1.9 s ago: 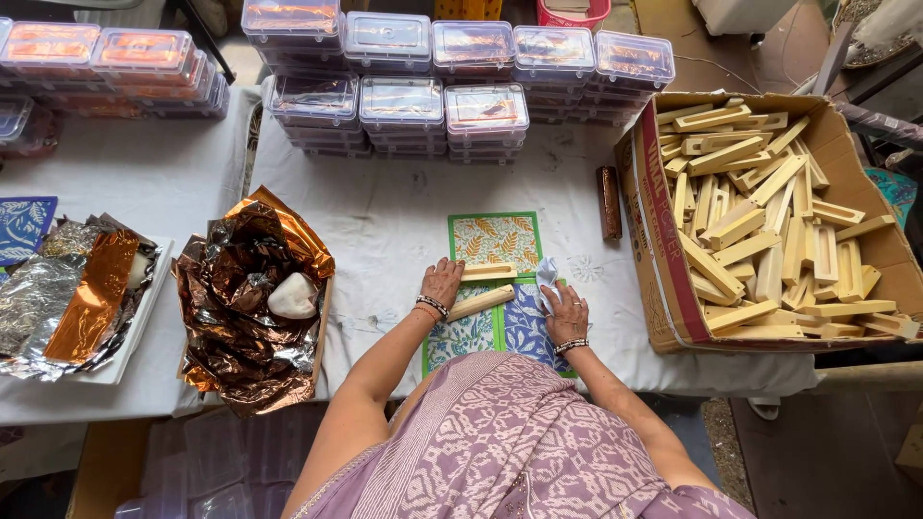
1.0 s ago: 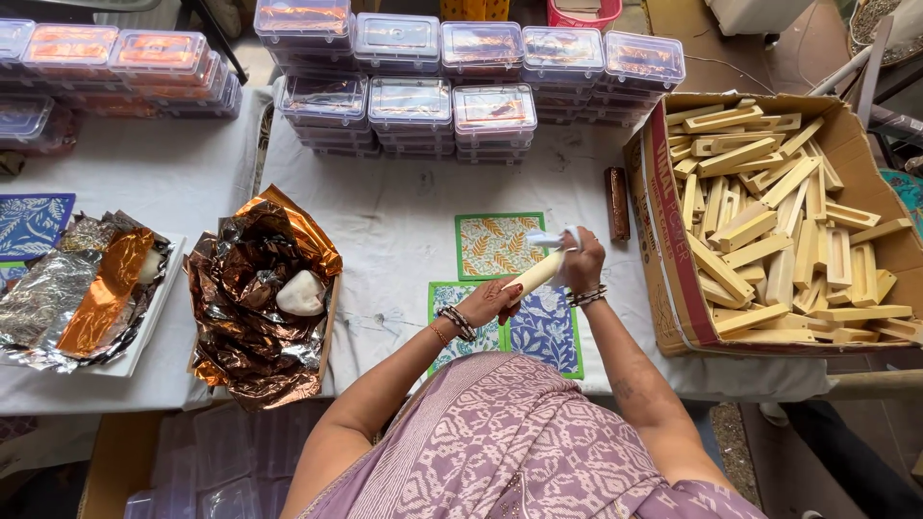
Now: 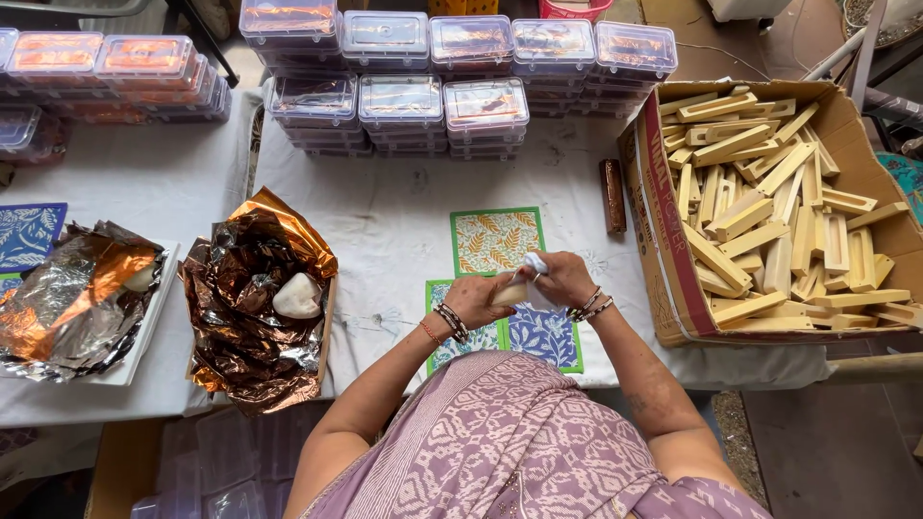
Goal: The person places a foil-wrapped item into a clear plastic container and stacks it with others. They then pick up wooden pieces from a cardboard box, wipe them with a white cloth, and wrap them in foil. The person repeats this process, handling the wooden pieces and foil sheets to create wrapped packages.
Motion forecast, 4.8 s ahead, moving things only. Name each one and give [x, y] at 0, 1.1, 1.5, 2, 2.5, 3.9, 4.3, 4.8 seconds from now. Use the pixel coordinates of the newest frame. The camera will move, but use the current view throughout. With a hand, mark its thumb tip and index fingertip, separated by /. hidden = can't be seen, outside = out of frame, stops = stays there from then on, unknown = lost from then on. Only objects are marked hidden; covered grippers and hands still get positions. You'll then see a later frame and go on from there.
pale wooden piece: [513, 293] [500, 245] [481, 258] [499, 253] [511, 260] [525, 226] [505, 242] [496, 282]
white cloth: [534, 280] [522, 286] [522, 288] [545, 276] [561, 240] [509, 269] [534, 294] [572, 295]
left hand: [516, 315]/[514, 279] [494, 261]/[492, 253] [492, 264]/[478, 238] [473, 244]/[475, 236] [491, 257]/[503, 274] [499, 249]/[508, 251] [499, 259]/[484, 214] [482, 300]/[472, 279]
right hand: [518, 271]/[529, 267] [538, 248]/[511, 252] [513, 269]/[508, 259] [540, 260]/[541, 248] [559, 234]/[571, 228] [528, 244]/[510, 238] [517, 262]/[524, 250] [552, 290]/[558, 286]

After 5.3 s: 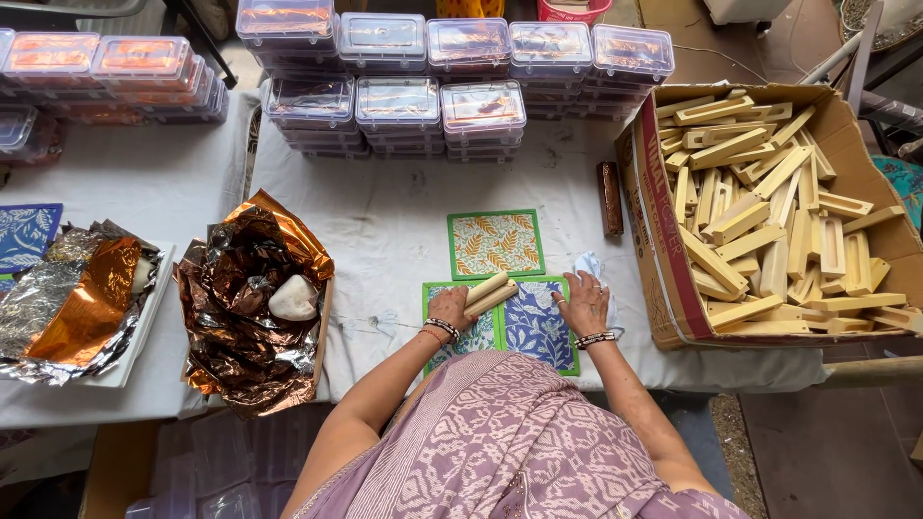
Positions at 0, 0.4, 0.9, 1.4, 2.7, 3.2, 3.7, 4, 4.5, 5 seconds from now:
pale wooden piece: [482, 290] [470, 287] [441, 261] [497, 239] [479, 306] [491, 299] [478, 302] stops
pale wooden piece: [490, 300] [481, 301] [497, 277] [511, 226] [481, 315] [491, 307] [477, 312] stops
white cloth: [587, 271] [592, 297] [592, 297] [592, 297] [592, 297] [636, 299] [629, 309] stops
left hand: [475, 317]/[465, 295] [469, 309]/[456, 299] [451, 279]/[436, 270] [497, 265]/[495, 241] [470, 320]/[469, 298] [465, 313]/[466, 295] [463, 317]/[469, 297] [461, 318]/[465, 298] [330, 229]/[298, 204] [259, 225]/[249, 227]
right hand: [556, 294]/[570, 271] [498, 306]/[495, 282] [508, 294]/[512, 284] [502, 269]/[497, 259] [501, 314]/[491, 292] [589, 292]/[597, 276] [497, 309]/[482, 293] [502, 313]/[483, 294] stops

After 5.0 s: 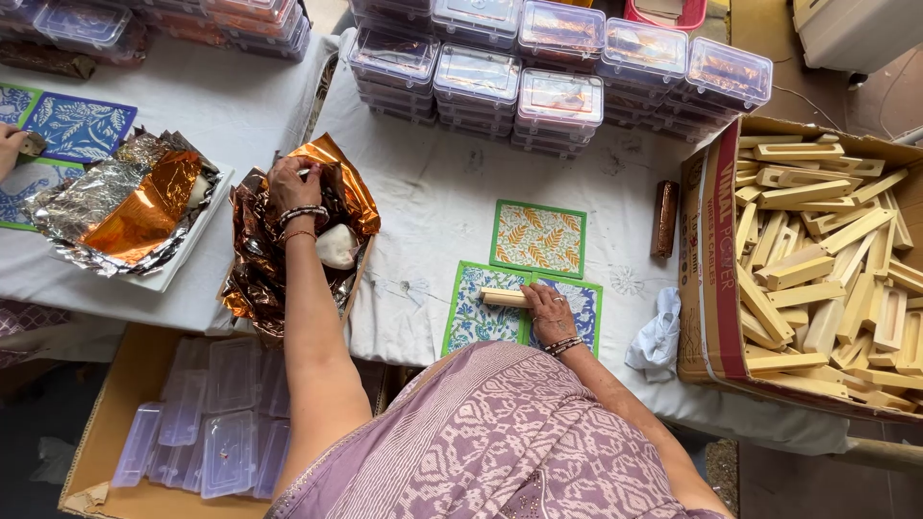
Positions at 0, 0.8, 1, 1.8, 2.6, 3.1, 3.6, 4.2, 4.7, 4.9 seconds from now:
pale wooden piece: [508, 294] [532, 284] [556, 285] [556, 295] [573, 302] [578, 284] [554, 255] [571, 244] [574, 244] [565, 240]
pale wooden piece: [506, 301] [528, 290] [552, 290] [553, 303] [570, 309] [573, 286] [548, 257] [565, 246] [567, 246] [559, 242]
copper and silver foil sheet: [310, 192] [445, 183] [466, 164] [519, 215] [539, 248] [532, 241] [530, 246] [530, 254] stops
left hand: [315, 166]/[305, 166] [400, 122]/[385, 102] [430, 114]/[422, 97] [519, 236]/[534, 230] [490, 282]/[506, 270] [499, 289]/[504, 268] [516, 300]/[520, 277] [502, 265]/[502, 255] [516, 239]/[497, 224] [513, 234]/[503, 231]
right hand: [534, 308]/[522, 284] [553, 303]/[548, 280] [571, 309]/[572, 283] [551, 264]/[550, 257] [559, 320]/[574, 279] [576, 306]/[590, 293] [556, 277]/[571, 270] [568, 267]/[585, 259] [572, 266]/[588, 259] [559, 266]/[576, 257]

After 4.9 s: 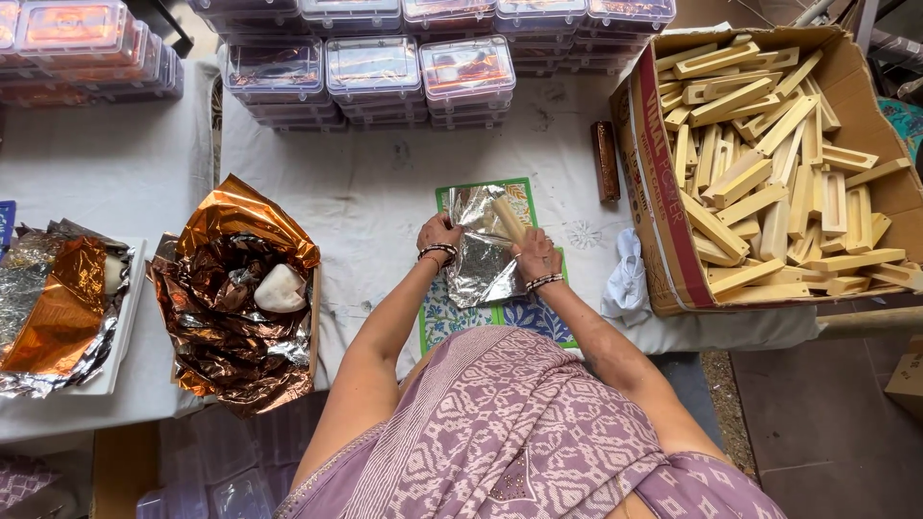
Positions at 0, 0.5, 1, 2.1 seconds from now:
pale wooden piece: [512, 222] [501, 241] [500, 239] [487, 241]
pale wooden piece: [506, 226] [495, 246] [494, 243] [483, 247]
copper and silver foil sheet: [482, 245] [475, 249] [472, 246] [464, 231]
left hand: [460, 228]/[449, 228] [429, 208]/[419, 197] [479, 286]/[478, 254] [473, 248]/[479, 211]
right hand: [514, 249]/[528, 236] [507, 266]/[518, 250] [506, 264]/[519, 248] [503, 242]/[497, 236]

